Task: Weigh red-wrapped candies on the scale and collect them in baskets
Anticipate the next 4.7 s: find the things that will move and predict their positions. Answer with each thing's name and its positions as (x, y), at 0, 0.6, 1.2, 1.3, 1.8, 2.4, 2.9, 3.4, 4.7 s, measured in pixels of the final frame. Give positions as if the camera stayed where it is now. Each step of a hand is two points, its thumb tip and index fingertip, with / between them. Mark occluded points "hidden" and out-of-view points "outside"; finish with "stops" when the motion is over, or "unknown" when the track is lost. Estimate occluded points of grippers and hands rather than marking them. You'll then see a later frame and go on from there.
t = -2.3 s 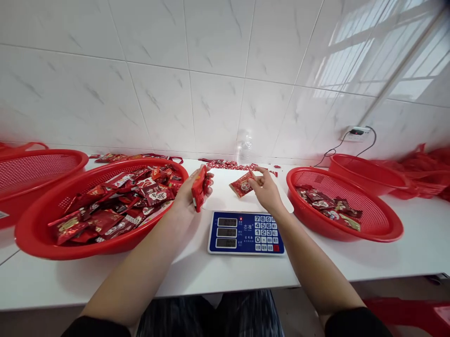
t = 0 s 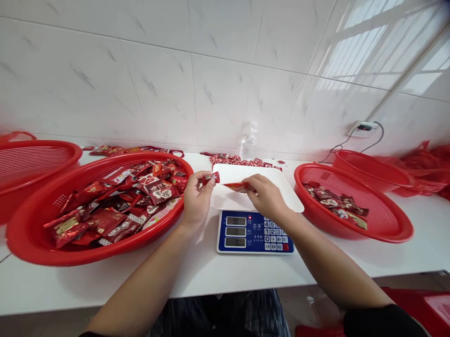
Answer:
large red packet with yellow label: (237, 186) (160, 188) (138, 220) stops
small red and white candy: (214, 178) (220, 205) (197, 196) (199, 196) (206, 195) (208, 182) (213, 181) hidden hidden
small orange-red packet: hidden hidden (149, 183) (149, 182) (169, 164) (233, 165) (238, 182) stops
left hand: (216, 181)/(211, 175) (222, 219)/(230, 215) (201, 209)/(193, 201) (203, 209)/(196, 202) (209, 207)/(206, 200) (209, 193)/(204, 182) (214, 191)/(209, 180) (226, 217)/(239, 211) (162, 188)/(158, 188)
right hand: (248, 188)/(241, 186) (178, 178)/(174, 171) (140, 193)/(145, 178) (141, 192)/(143, 182) (175, 164)/(173, 161) (235, 172)/(231, 170) (247, 176)/(240, 169) (246, 232)/(247, 215) (244, 241)/(239, 233)

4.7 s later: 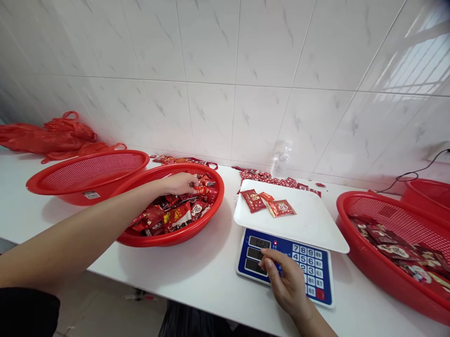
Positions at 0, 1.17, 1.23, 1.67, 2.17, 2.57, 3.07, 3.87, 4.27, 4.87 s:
orange-red candy with pale lettering: (200, 190) (263, 216) stops
small dark red packet: hidden hidden hidden hidden hidden (200, 178) (236, 181) (294, 219) stops
small dark red candy: hidden hidden hidden hidden hidden hidden hidden (272, 187) (266, 158) (259, 197)
right hand: (267, 263)/(262, 253) (266, 263)/(261, 254) (266, 263)/(261, 254) (264, 262)/(258, 253) (263, 261)/(258, 253) (263, 261)/(257, 253) (262, 261)/(256, 254) (256, 273)/(250, 265) (248, 293)/(242, 282) (252, 280)/(246, 273)

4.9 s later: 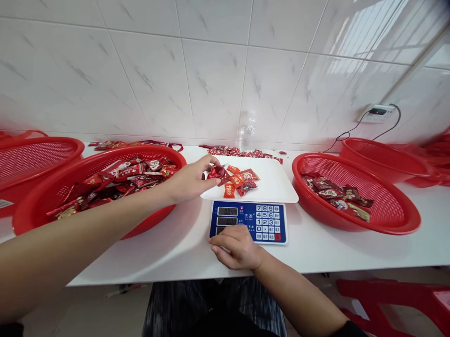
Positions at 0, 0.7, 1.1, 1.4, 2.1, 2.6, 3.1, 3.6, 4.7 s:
red snack packet with orange edges: (248, 176) (248, 176) (248, 176) (248, 176) (248, 176) (248, 176) (248, 176) (240, 175) (329, 186)
small dark red candy: (214, 172) (225, 178) (225, 178) (225, 178) (225, 178) (225, 178) (225, 178) hidden hidden
small red candy: hidden (176, 167) (201, 181) (207, 184) (216, 180) stops
left hand: (222, 179)/(222, 169) (186, 162)/(190, 136) (211, 175)/(212, 148) (222, 162)/(216, 142) (215, 154)/(209, 129) (248, 186)/(238, 167) (217, 152)/(219, 131) (202, 202)/(197, 181) (195, 197)/(190, 179)
right hand: (214, 249)/(209, 245) (212, 259)/(208, 253) (213, 255)/(209, 250) (213, 254)/(209, 248) (212, 256)/(209, 250) (212, 254)/(207, 248) (232, 228)/(232, 208) (240, 190)/(237, 172) (249, 183)/(247, 159)

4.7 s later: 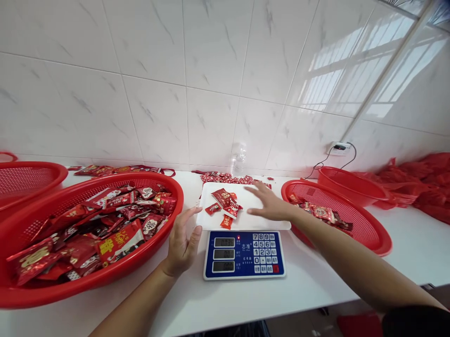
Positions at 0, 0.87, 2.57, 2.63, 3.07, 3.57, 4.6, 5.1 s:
dark red square packet: (221, 198) (215, 204) hidden hidden hidden hidden hidden hidden
left hand: (199, 228)/(196, 209) (198, 228)/(195, 210) (122, 228)/(139, 207) (124, 232)/(145, 207) (170, 221)/(171, 196) unknown
right hand: (249, 211)/(245, 187) (216, 229)/(207, 213) unknown

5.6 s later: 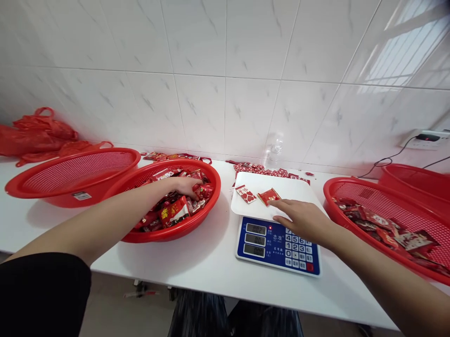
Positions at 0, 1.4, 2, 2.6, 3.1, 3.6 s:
small red wrapped sweet: hidden (229, 175) (257, 205) stops
left hand: (198, 199)/(202, 186) (236, 174)/(243, 165) (259, 188)/(263, 176) unknown
right hand: (276, 216)/(268, 203) (272, 208)/(266, 199) (282, 204)/(277, 195) (262, 207)/(257, 202) (262, 213)/(255, 200) (265, 216)/(257, 204)

